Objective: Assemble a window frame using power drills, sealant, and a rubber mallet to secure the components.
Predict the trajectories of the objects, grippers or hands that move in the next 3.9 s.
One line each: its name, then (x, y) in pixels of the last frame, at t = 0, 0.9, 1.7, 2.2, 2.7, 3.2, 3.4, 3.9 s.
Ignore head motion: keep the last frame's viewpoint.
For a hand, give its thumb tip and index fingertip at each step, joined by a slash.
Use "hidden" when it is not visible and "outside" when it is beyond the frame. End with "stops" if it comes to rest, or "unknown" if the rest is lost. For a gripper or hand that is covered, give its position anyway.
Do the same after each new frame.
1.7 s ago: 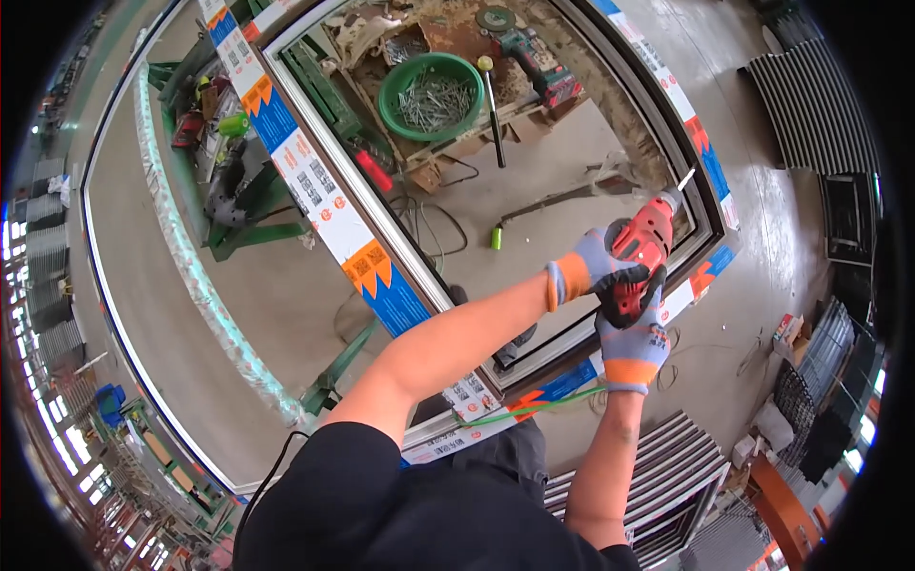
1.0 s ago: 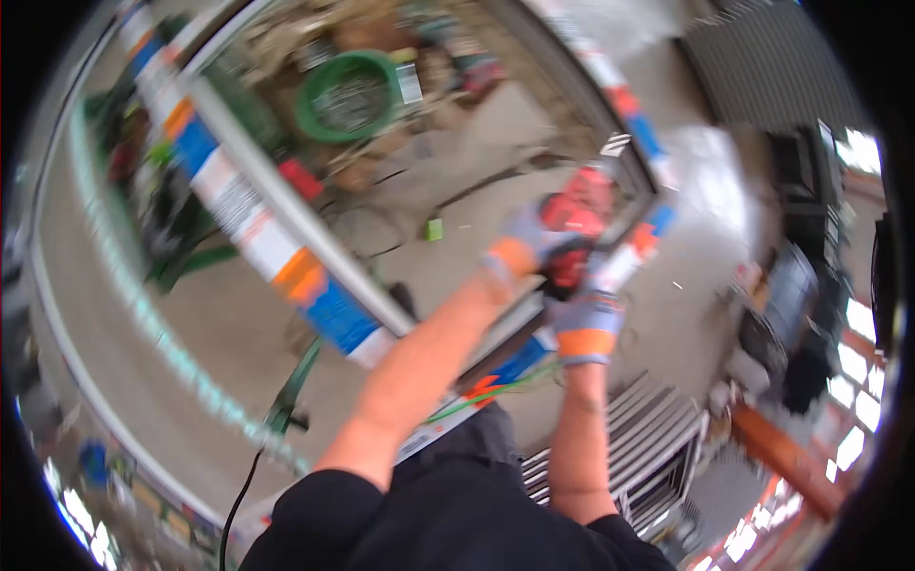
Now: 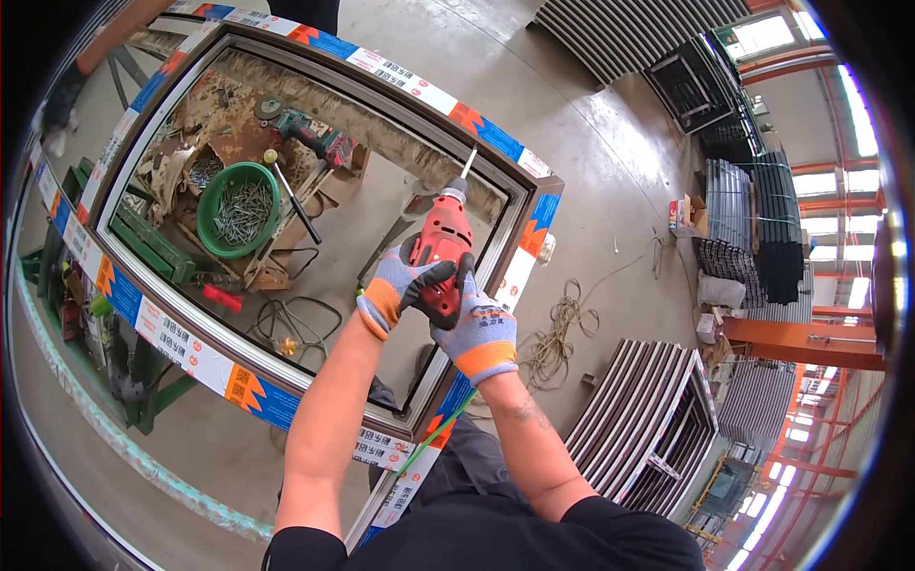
red corded power drill: (443, 250) (444, 246) (397, 282) (234, 179) (247, 139) (240, 142) (232, 139) (232, 147)
left hand: (449, 262)/(442, 236) (451, 268)/(443, 244) (411, 317)/(397, 277) (239, 196)/(246, 179) (253, 147)/(256, 134) (246, 148)/(248, 139) (237, 140)/(242, 131) (239, 148)/(243, 142)
right hand: (438, 325)/(473, 257) (434, 328)/(473, 261) (416, 372)/(435, 303) (282, 263)/(280, 196) (270, 214)/(283, 148) (248, 219)/(269, 152) (236, 213)/(260, 145) (237, 220)/(260, 152)

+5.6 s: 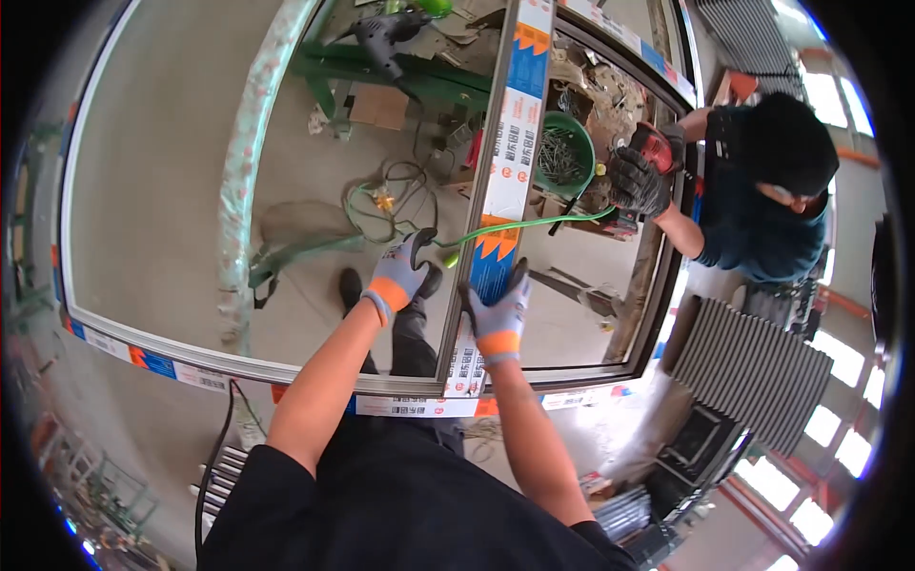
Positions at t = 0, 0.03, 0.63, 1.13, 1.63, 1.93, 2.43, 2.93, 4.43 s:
left hand: (424, 260)/(417, 229) (430, 266)/(424, 232) (318, 207)/(347, 194) unknown
right hand: (475, 294)/(527, 266) (469, 289)/(528, 265) (477, 281)/(533, 262) (469, 280)/(526, 261) (447, 276)/(507, 257) (457, 280)/(520, 261) (457, 276)/(520, 259) (462, 270)/(525, 255) (459, 279)/(522, 262)

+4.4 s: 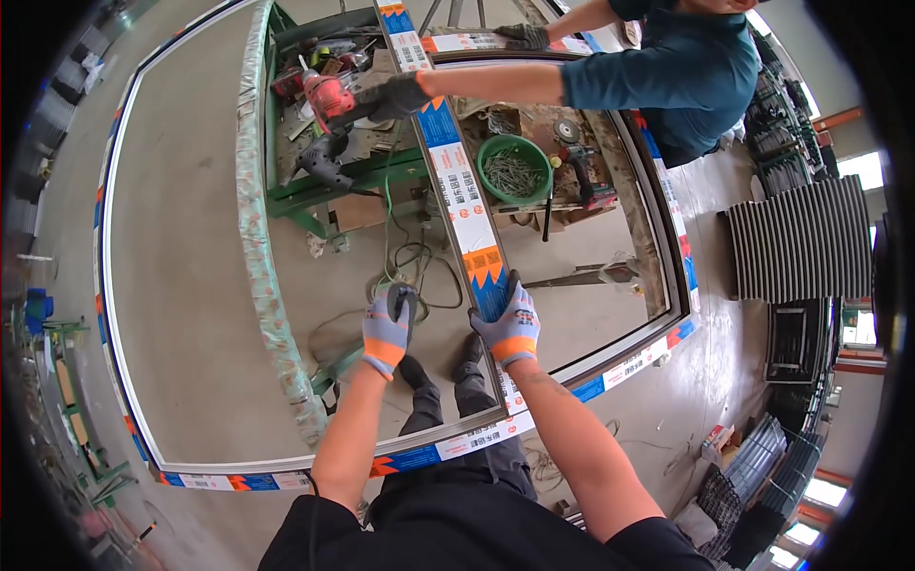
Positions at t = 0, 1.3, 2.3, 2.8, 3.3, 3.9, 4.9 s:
taped aluminum window frame: (365, 193) (365, 193) (365, 193) (365, 193) (110, 344) (122, 242) (174, 86)
left hand: (403, 303)/(394, 292) outside (304, 567)/(308, 566) (297, 567)/(295, 566) (197, 512)/(202, 515) (112, 396)/(115, 395) (106, 203)/(106, 204)
right hand: (476, 314)/(520, 274) (466, 270)/(494, 244) (283, 456)/(275, 436) (177, 427)/(173, 405) (144, 404)/(148, 387) (126, 353)/(138, 345) (118, 229)/(126, 231)

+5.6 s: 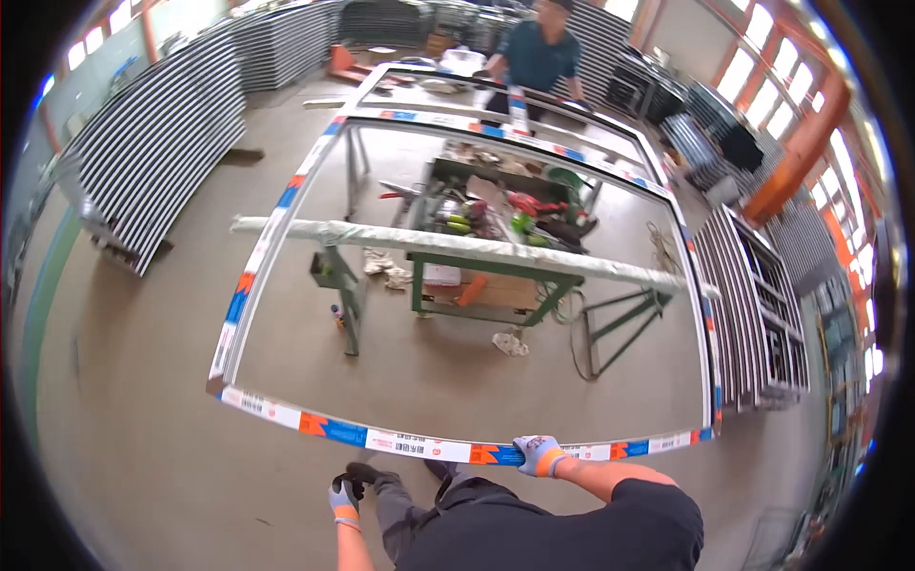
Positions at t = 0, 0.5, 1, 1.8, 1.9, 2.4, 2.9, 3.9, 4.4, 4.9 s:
taped aluminum window frame: (479, 193) (384, 153) (272, 97) (196, 61) (170, 70) (136, 83) (126, 93) (109, 105) (105, 115) (88, 120)
left hand: (347, 477)/(355, 475) (289, 511)/(292, 511) (179, 305)/(183, 301) (88, 166)/(96, 155) (85, 159)/(93, 148) (79, 138)/(84, 132) (78, 140)/(81, 137) (73, 144)/(73, 138) stops
right hand: (521, 463)/(521, 451) (380, 382)/(390, 363) (218, 269)/(229, 252) (116, 140)/(116, 128) (115, 133)/(113, 120) (97, 115)/(99, 108) (89, 120)/(91, 114) (80, 137)/(81, 133) (77, 144)/(78, 137) (72, 166)/(75, 159)

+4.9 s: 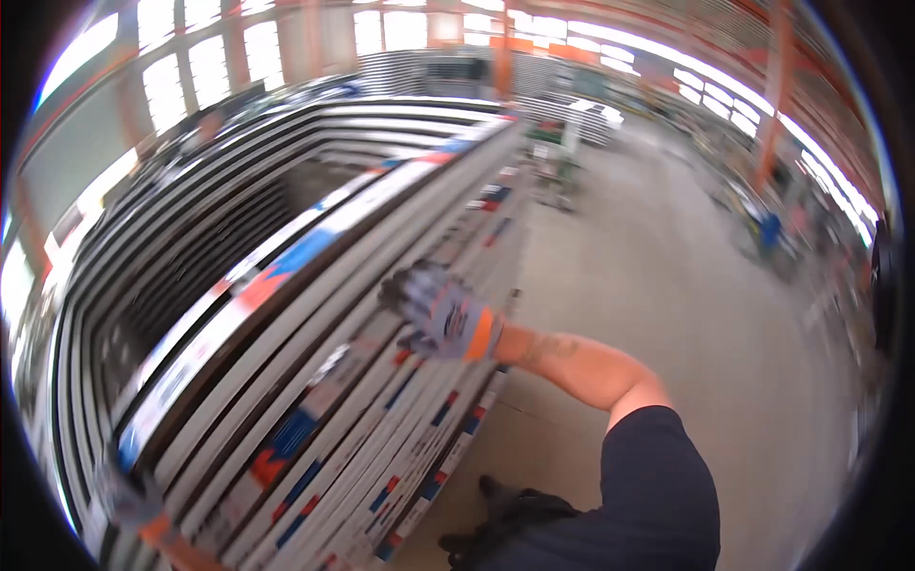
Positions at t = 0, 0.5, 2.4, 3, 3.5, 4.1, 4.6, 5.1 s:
taped aluminum window frame: (243, 207) (472, 135) hidden hidden hidden hidden hidden hidden
left hand: (137, 461)/(107, 441) (379, 426)/(353, 418) (636, 241)/(634, 242) (635, 212)/(632, 213) (635, 176)/(635, 178) (636, 167)/(637, 167) (637, 152)/(635, 153) (638, 142)/(636, 144)
right hand: (432, 341)/(414, 305) (686, 563)/(685, 566) (705, 281)/(704, 284) (698, 228)/(698, 232) (680, 214)/(680, 218) (682, 178)/(683, 182) (675, 171)/(674, 172) (675, 166)/(675, 168)

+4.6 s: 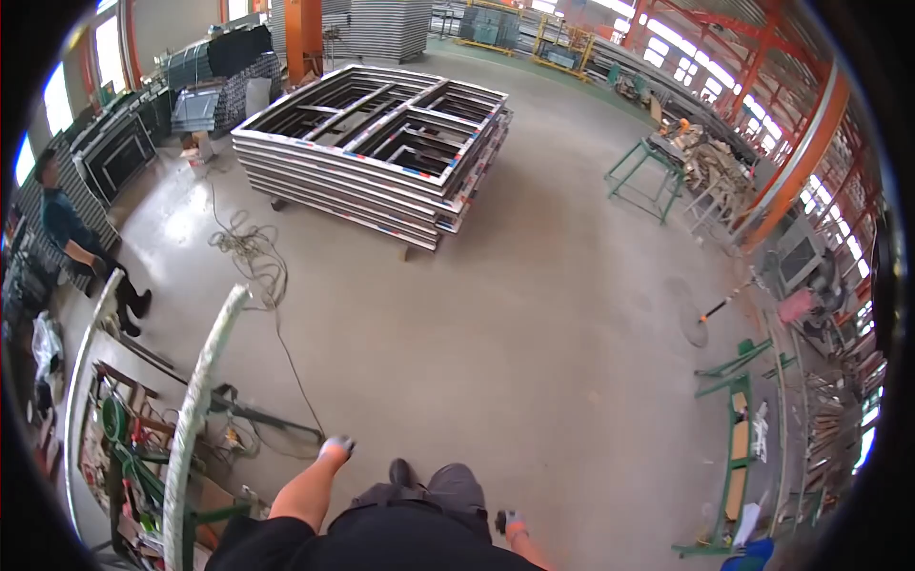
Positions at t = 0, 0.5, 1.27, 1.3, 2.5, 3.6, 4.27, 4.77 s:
taped aluminum window frame: (375, 114) (375, 114) (375, 114) (375, 114) (397, 124) (256, 188) (160, 298) (111, 383)
left hand: (360, 445)/(355, 445) (413, 306)/(408, 312) (451, 187)/(441, 183) (454, 187)/(443, 181) (470, 186)/(461, 186) (369, 302)/(346, 297) (542, 451)/(549, 450) outside
right hand: (515, 512)/(510, 515) (551, 405)/(550, 410) (523, 259)/(525, 266) (524, 256)/(527, 263) (488, 152)/(479, 153) (412, 219)/(394, 228) (292, 372)/(278, 372) (216, 517)/(214, 505)

